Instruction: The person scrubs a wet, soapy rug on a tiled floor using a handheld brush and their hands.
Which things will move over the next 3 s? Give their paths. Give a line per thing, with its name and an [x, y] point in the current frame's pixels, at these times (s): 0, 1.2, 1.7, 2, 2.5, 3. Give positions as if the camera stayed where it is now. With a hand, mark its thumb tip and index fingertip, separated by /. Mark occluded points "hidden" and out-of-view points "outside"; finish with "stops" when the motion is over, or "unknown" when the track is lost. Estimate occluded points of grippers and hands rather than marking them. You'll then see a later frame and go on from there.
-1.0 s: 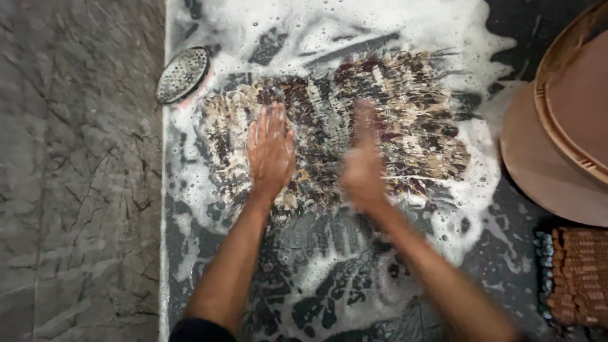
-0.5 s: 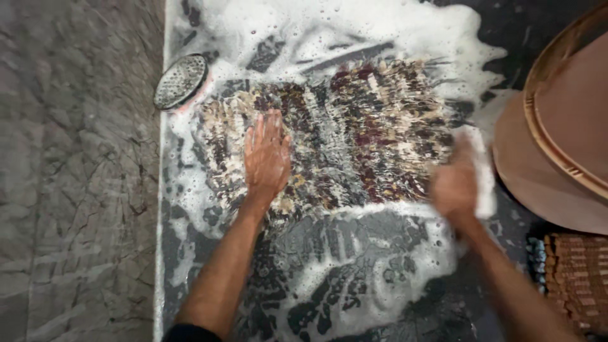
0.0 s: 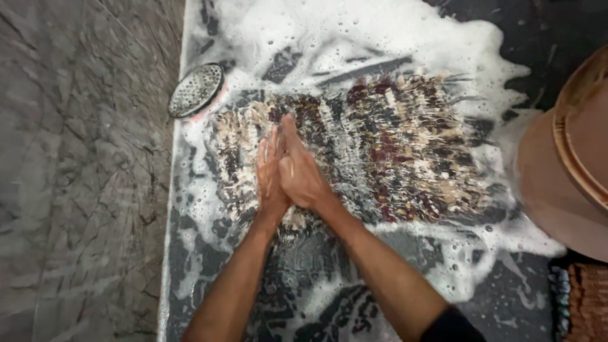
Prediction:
left hand: [310, 154]/[291, 121] [306, 149]/[300, 124] [306, 151]/[300, 125] [309, 157]/[302, 134] [309, 193]/[296, 162] [272, 226]/[230, 215]
right hand: [290, 151]/[294, 104] [404, 98]/[424, 63] [374, 120]/[376, 75] [471, 92]/[482, 52] [382, 142]/[386, 111] [393, 152]/[396, 117]

